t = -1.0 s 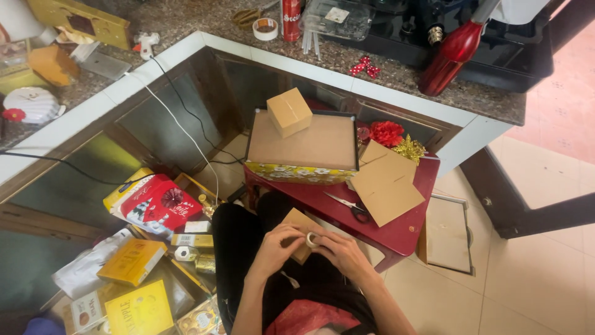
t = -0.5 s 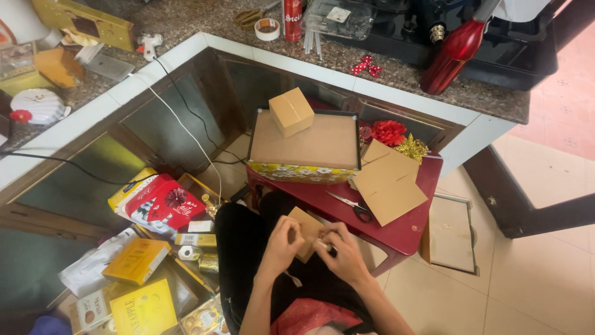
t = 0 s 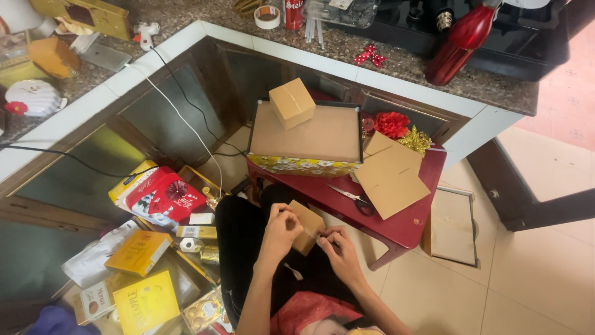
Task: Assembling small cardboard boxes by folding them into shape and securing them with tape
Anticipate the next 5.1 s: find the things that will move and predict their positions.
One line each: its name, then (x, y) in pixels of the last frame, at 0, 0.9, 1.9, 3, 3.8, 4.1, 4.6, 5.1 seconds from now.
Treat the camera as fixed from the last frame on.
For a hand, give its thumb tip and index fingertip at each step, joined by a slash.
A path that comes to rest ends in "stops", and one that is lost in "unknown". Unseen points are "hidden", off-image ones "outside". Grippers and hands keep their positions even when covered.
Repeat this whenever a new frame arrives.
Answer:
small brown cardboard box: (304, 227) (306, 226) (295, 220) (291, 219) (291, 217) (293, 217) (296, 219) (302, 218)
small roll of clear tape: (324, 237) (327, 241) (312, 222) (310, 222) (315, 231) (319, 234) (321, 234) (326, 233)
left hand: (298, 226)/(295, 224) (302, 227)/(305, 219) (311, 246)/(285, 209) (301, 237)/(280, 215) (268, 221)/(276, 216) (271, 224)/(277, 213) (268, 226)/(280, 215) (270, 222)/(291, 210)
right hand: (321, 241)/(324, 248) (318, 243)/(322, 249) (307, 226)/(312, 225) (312, 225)/(307, 221) (318, 236)/(313, 239) (323, 241)/(324, 248) (324, 241)/(324, 246) (331, 239)/(333, 249)

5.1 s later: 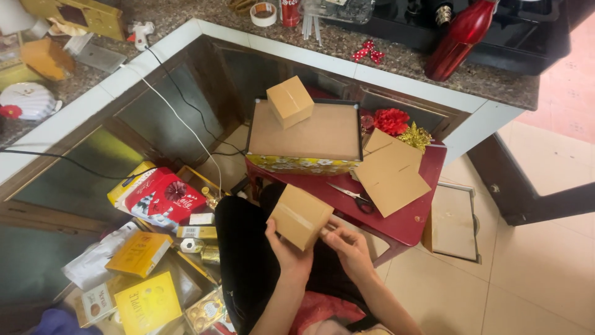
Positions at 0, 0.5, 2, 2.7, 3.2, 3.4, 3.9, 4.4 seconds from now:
small brown cardboard box: (301, 217) (321, 231) (304, 232) (319, 228) (314, 233) (314, 234) (311, 236) (321, 232)
small roll of clear tape: (325, 232) (341, 229) (335, 222) (332, 220) (343, 222) (342, 220) (341, 222) (346, 220)
left hand: (269, 222)/(290, 209) (332, 260)/(317, 206) (311, 257)/(297, 211) (327, 258)/(303, 201) (321, 257)/(305, 212) stops
right hand: (330, 238)/(333, 248) (333, 237)/(342, 238) (325, 223)/(331, 228) (321, 230)/(337, 227) (327, 232)/(334, 232) (333, 229)/(340, 232) (332, 230)/(342, 234) (337, 229)/(346, 232)

